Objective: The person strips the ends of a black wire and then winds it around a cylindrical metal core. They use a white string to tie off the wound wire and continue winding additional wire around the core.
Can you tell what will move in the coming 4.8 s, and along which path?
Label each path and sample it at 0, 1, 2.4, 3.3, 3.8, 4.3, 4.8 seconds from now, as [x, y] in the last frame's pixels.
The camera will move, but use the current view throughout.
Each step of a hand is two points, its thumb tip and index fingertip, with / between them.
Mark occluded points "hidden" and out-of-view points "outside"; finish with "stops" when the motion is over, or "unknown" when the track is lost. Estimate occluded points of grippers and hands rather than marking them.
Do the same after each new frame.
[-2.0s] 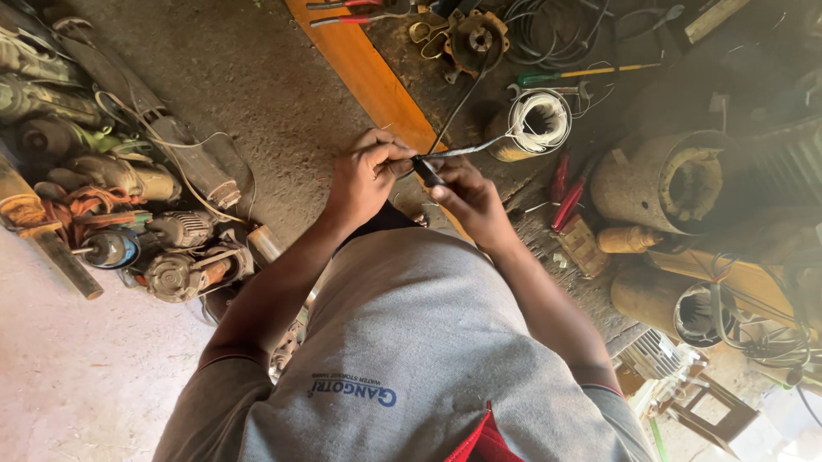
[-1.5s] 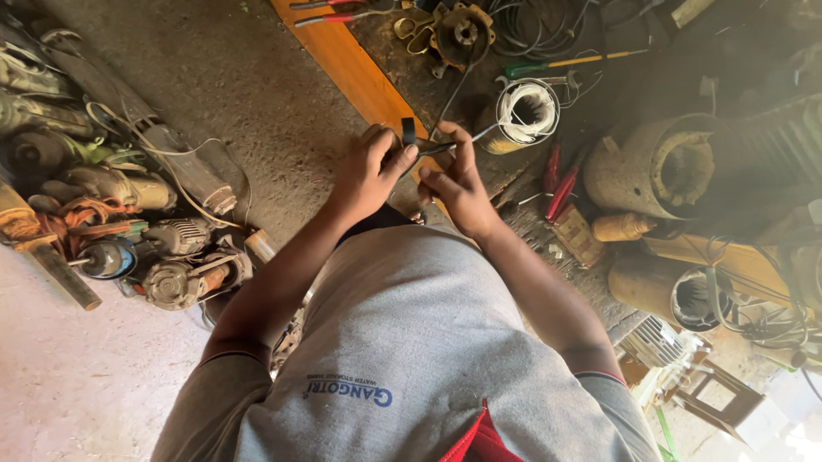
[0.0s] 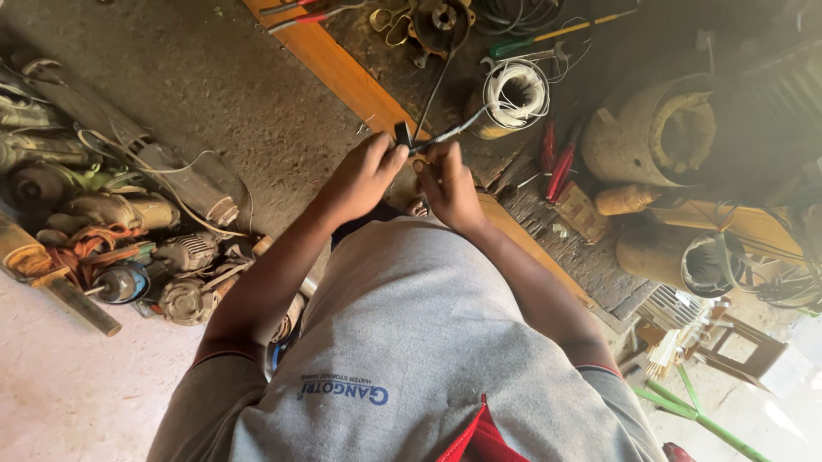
black electrical tape roll: [402, 135] [391, 114] [404, 94] [412, 109] [417, 96] [432, 107] [398, 75]
black electrical cable: [414, 150] [398, 132] [409, 119] [412, 130] [414, 120] [410, 123] [402, 97]
left hand: [408, 152]/[395, 162] [393, 114]/[393, 135] [405, 108]/[390, 121] [414, 114]/[401, 130] [415, 104]/[393, 121] [417, 130]/[405, 123] [395, 81]/[387, 90]
right hand: [422, 167]/[436, 162] [412, 160]/[427, 156] [427, 148]/[438, 132] [413, 156]/[427, 151] [438, 147]/[451, 145] [461, 137]/[467, 130] [448, 148]/[462, 146]

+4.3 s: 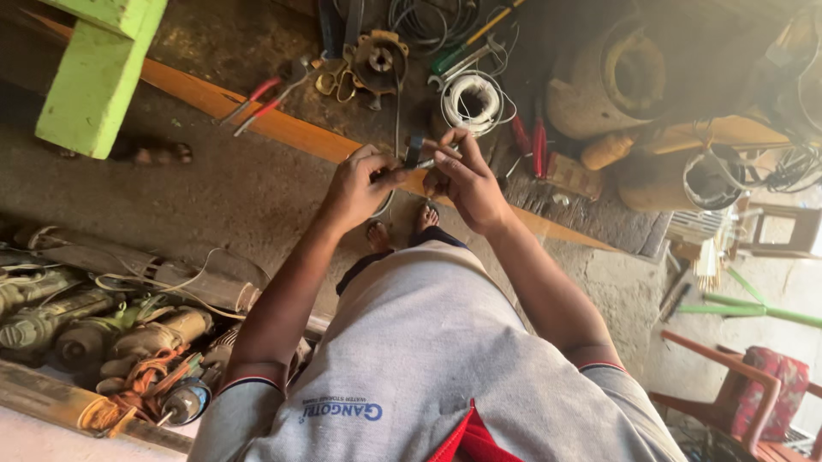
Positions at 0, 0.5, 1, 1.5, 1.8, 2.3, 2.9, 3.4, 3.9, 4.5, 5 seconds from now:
black electrical tape roll: [414, 151] [373, 137] [417, 173] [399, 151] [391, 140] [419, 139] [430, 164] [397, 142] [411, 142] [428, 177] [405, 161]
black electrical cable: [399, 172] [384, 153] [397, 159] [408, 165] [401, 158] [402, 158] [409, 150] [410, 162] [399, 162] [408, 172] [417, 180]
left hand: [408, 177]/[396, 173] [374, 143]/[369, 152] [389, 157]/[386, 151] [403, 148]/[395, 166] [395, 148]/[384, 159] [412, 159]/[402, 151] [405, 155]/[399, 147] [408, 145]/[407, 164] [411, 169]/[395, 157] [404, 173]/[398, 163] [416, 162]/[397, 165]
right hand: [449, 166]/[452, 157] [441, 177]/[453, 171] [438, 163]/[443, 159] [417, 176]/[428, 173] [423, 175]/[432, 166] [447, 144]/[451, 135] [447, 144]/[455, 143] [428, 181]/[437, 173] [442, 149]/[445, 138] [445, 160]/[452, 156] [423, 195]/[432, 188]

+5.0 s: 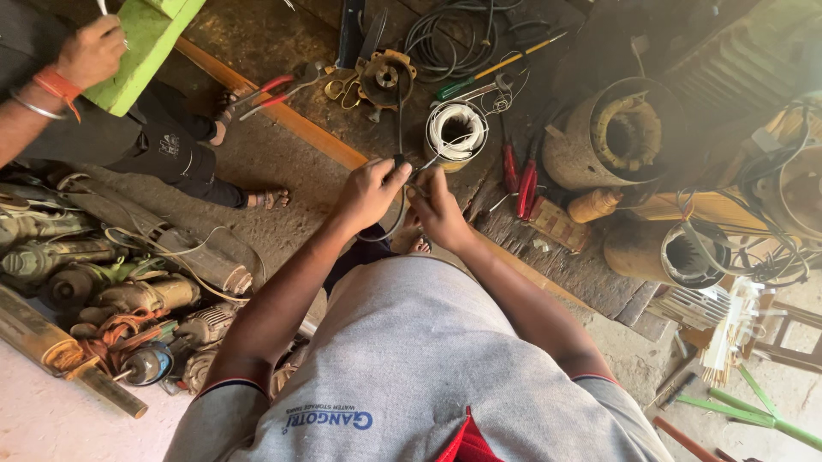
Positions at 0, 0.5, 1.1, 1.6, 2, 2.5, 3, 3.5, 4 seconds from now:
black electrical tape roll: [399, 162] [414, 155] [418, 150] [419, 179] [404, 151] [424, 152] [432, 182] [423, 171] [418, 155]
black electrical cable: [407, 182] [408, 179] [405, 175] [405, 172] [412, 171] [412, 175] [414, 174] [424, 186] [416, 177]
left hand: [409, 164]/[392, 165] [416, 171]/[398, 173] [412, 177]/[401, 177] [406, 166]/[393, 165] [412, 154]/[400, 172] [418, 177]/[407, 171] [415, 174]/[411, 160] [422, 156]/[417, 168] [414, 148]/[404, 166]
right hand: [411, 197]/[420, 193] [441, 172]/[449, 165] [443, 161]/[447, 151] [436, 176]/[446, 167] [443, 176]/[452, 167] [447, 163]/[451, 154] [448, 166]/[461, 161] [427, 186]/[436, 175] [444, 174]/[453, 168]

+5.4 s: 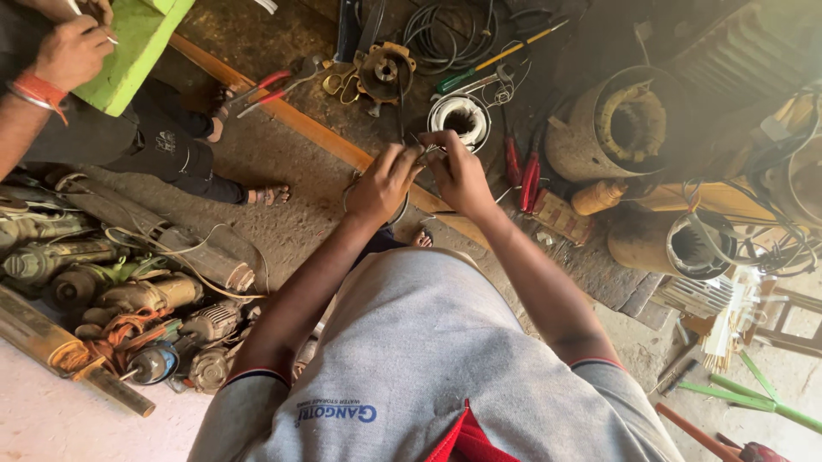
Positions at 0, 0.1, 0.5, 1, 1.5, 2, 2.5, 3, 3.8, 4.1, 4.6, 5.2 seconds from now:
black electrical tape roll: [414, 142] [417, 154] [423, 171] [431, 163] [404, 256] [432, 195] [396, 203] [395, 212] [405, 211] [376, 169] [395, 181] [407, 192]
black electrical cable: [410, 184] [411, 183] [410, 185] [424, 183] [409, 192] [380, 192] [378, 206] [377, 204] [383, 201] [393, 189] [377, 201] [389, 185]
left hand: [419, 169]/[417, 146] [415, 159]/[416, 136] [422, 144]/[416, 145] [431, 141]/[422, 144] [429, 156]/[418, 152] [362, 222]/[359, 213] [374, 216]/[366, 180] [380, 208]/[377, 193] [381, 205]/[373, 195] [383, 186]/[372, 200] [384, 203]/[379, 193] [383, 187]/[377, 179]
right hand: [431, 155]/[429, 138] [449, 157]/[451, 149] [426, 158]/[416, 160] [439, 159]/[435, 150] [416, 266]/[414, 254] [435, 213]/[425, 211] [396, 218]/[406, 206] [407, 234]/[406, 226] [422, 200]/[426, 176] [422, 204]/[427, 187] [423, 186]/[430, 175] [425, 178]/[435, 173]

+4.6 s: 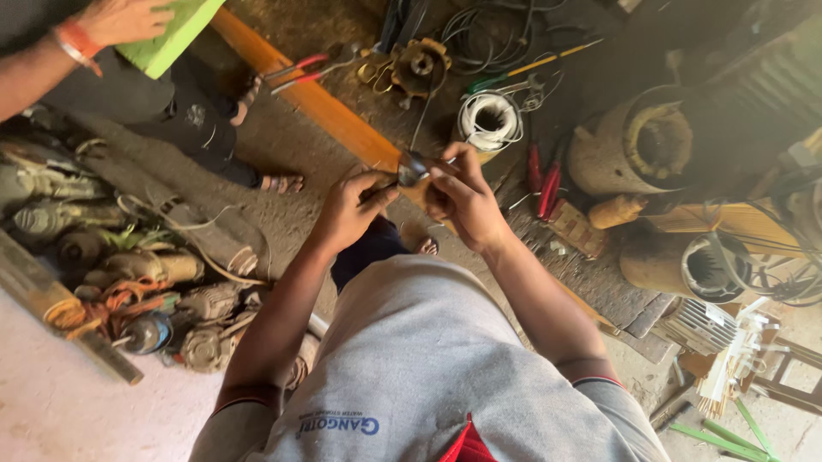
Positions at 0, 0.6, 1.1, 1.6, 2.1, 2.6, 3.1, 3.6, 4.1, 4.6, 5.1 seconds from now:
black electrical tape roll: [411, 168] [421, 181] [410, 163] [419, 158] [450, 145] [438, 178] [434, 159] [452, 155] [454, 182] [436, 155] [448, 142]
black electrical cable: [390, 186] [404, 171] [417, 176] [428, 170] [426, 158] [430, 166] [436, 174] [433, 167] [437, 168] [440, 174] [445, 167]
left hand: [397, 189]/[393, 179] [398, 172]/[394, 165] [410, 170]/[399, 176] [422, 153]/[410, 167] [431, 172]/[421, 163] [429, 162]/[421, 159] [439, 158]/[425, 176] [445, 169]/[433, 162] [433, 168]/[432, 161] [444, 164]/[429, 173] [450, 157]/[431, 161]
right hand: [438, 177]/[446, 167] [441, 169]/[451, 165] [420, 199]/[428, 190] [444, 189]/[450, 176] [472, 169]/[478, 155] [456, 181]/[467, 176] [448, 190]/[458, 185] [472, 174]/[483, 166] [474, 177]/[485, 170] [449, 190]/[459, 184] [473, 178]/[484, 173]

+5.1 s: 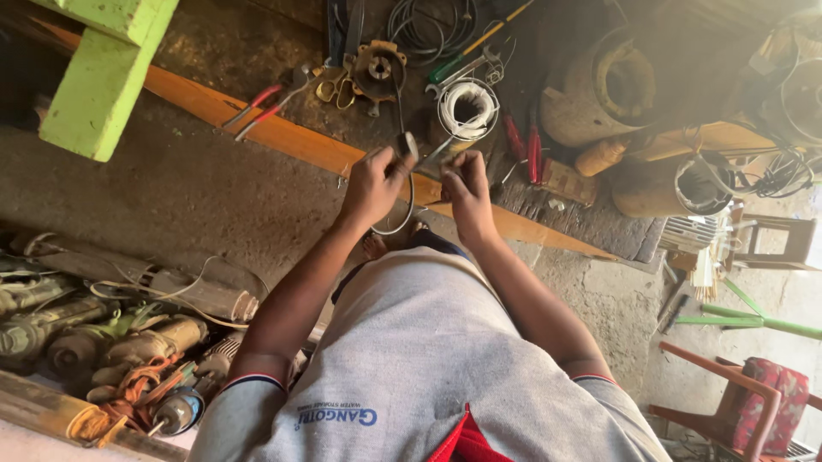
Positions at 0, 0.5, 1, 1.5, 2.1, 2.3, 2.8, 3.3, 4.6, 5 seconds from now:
black electrical tape roll: [407, 146] [409, 165] [415, 180] [389, 148] [410, 147] [399, 160] [410, 146] [412, 158] [425, 154] [423, 164]
black electrical cable: [412, 172] [393, 180] [400, 186] [401, 166] [404, 176] [408, 180] [409, 173] [401, 177] [408, 174] [421, 179]
left hand: [413, 161]/[396, 169] [400, 184]/[391, 178] [404, 172]/[386, 175] [399, 153]/[384, 170] [406, 165]/[384, 179] [407, 163]/[395, 175] [408, 158]/[394, 169] [402, 171]/[397, 166] [412, 166]/[406, 159] [418, 150]/[413, 156]
right hand: [442, 174]/[451, 166] [433, 165]/[439, 158] [419, 191]/[429, 179] [423, 181]/[426, 164] [432, 168]/[440, 161] [420, 194]/[428, 186] [438, 165]/[445, 157] [437, 149]/[441, 142] [442, 149]/[449, 139] [425, 185]/[430, 174]

